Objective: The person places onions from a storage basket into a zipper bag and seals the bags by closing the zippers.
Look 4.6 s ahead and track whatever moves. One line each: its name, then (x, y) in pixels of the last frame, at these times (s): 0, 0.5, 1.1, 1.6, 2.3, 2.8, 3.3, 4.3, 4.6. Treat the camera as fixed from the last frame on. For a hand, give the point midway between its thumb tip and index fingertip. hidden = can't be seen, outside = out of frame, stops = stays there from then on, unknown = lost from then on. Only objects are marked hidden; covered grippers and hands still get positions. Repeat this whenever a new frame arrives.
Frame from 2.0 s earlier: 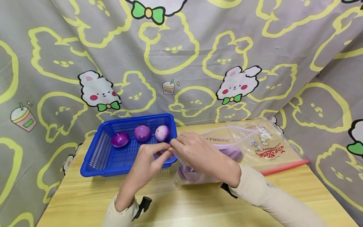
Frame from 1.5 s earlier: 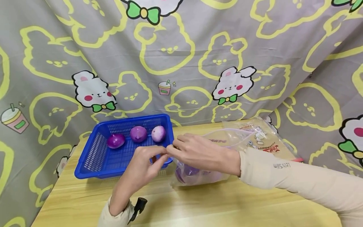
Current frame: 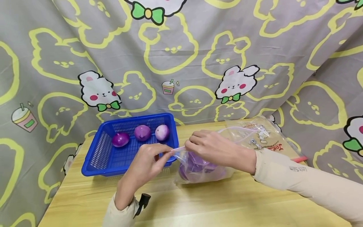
clear bag of onions with pale pink zipper: (210, 159) (213, 153) (208, 149) (205, 148) (194, 151) (203, 148) (206, 142) (241, 141) (232, 142)
printed clear bag with red zipper: (269, 141) (269, 141) (269, 141) (269, 141) (269, 141) (269, 141) (263, 140) (277, 129) (291, 128)
left hand: (174, 155) (173, 153) (172, 153) (171, 152) (166, 151) (161, 150) (168, 152) (209, 162) (211, 165)
right hand: (190, 147) (200, 143) (207, 138) (217, 134) (233, 127) (237, 126) (261, 168) (299, 136) (343, 123)

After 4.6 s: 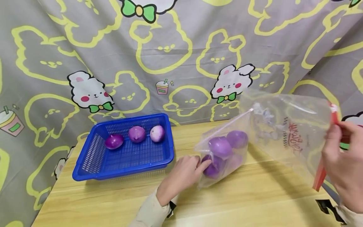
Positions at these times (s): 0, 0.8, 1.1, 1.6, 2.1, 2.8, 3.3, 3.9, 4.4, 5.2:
clear bag of onions with pale pink zipper: (223, 151) (231, 129) stops
printed clear bag with red zipper: (286, 131) (247, 156) (189, 193) (192, 188) (185, 182) (196, 154) (208, 151) (198, 158) (204, 156) (203, 155)
left hand: (206, 168) (201, 160) (201, 167) (212, 181) (178, 154) (162, 148) (178, 154) (198, 170) (194, 178) (203, 178)

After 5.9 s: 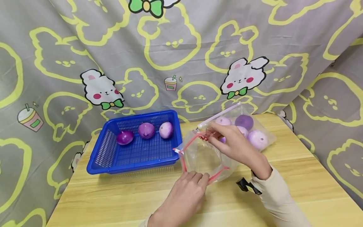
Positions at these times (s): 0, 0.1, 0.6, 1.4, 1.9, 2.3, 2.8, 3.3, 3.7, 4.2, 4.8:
pale white-purple onion: (166, 130) (166, 130) (166, 130) (166, 130) (166, 130) (169, 129) (169, 130) (169, 135) (168, 140) (166, 144) (160, 140)
left hand: (205, 185) (204, 181) (178, 155) (168, 136) (170, 134) (171, 130) (170, 132) (170, 134) (169, 140) (168, 143) (162, 140)
right hand: (208, 137) (208, 137) (209, 135) (211, 139) (214, 141) (217, 140) (218, 140) (216, 141) (217, 140) (217, 140) (216, 135)

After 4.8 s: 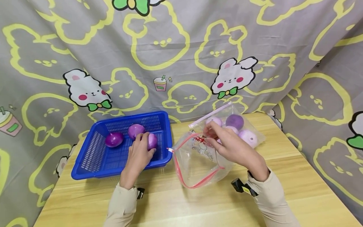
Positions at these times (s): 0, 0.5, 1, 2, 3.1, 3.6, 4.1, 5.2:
pale white-purple onion: (150, 142) (147, 137) (151, 138) (199, 174) (189, 167) (198, 160) stops
left hand: (151, 142) (150, 137) (154, 138) (203, 174) (193, 165) (194, 175) (196, 183) (162, 156)
right hand: (205, 137) (200, 139) (204, 137) (203, 135) (206, 131) (210, 126) (204, 125) (200, 129)

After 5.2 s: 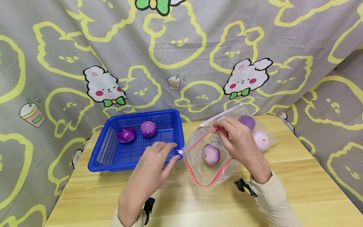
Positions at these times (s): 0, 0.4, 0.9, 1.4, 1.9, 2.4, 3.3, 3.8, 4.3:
printed clear bag with red zipper: (210, 155) (211, 155) (212, 157) (213, 157) (213, 158) (214, 159) (214, 161) (213, 160) (210, 160)
light purple onion: (149, 129) (149, 129) (149, 129) (149, 129) (151, 129) (149, 131) (150, 148) (164, 140) (168, 141)
left hand: (179, 152) (172, 145) (164, 140) (158, 132) (154, 130) (151, 132) (149, 146) (163, 141) (169, 143)
right hand: (216, 128) (218, 128) (217, 128) (217, 129) (217, 131) (217, 133) (218, 134) (216, 134) (217, 138)

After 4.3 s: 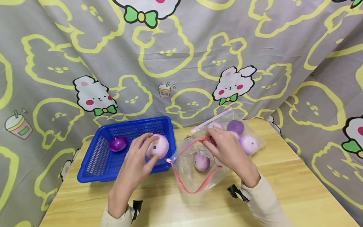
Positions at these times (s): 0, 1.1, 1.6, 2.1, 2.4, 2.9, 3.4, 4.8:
printed clear bag with red zipper: (200, 164) (199, 161) (198, 163) (199, 165) (199, 164) (195, 157) (194, 156) (192, 158)
light purple onion: (158, 146) (186, 166) (197, 169) (197, 178) (201, 175) (199, 163) stops
left hand: (159, 148) (189, 172) (197, 174) (196, 180) (195, 182) (212, 189) (209, 187) (206, 184)
right hand: (206, 142) (202, 134) (199, 137) (201, 138) (201, 138) (202, 134) (202, 131) (196, 132)

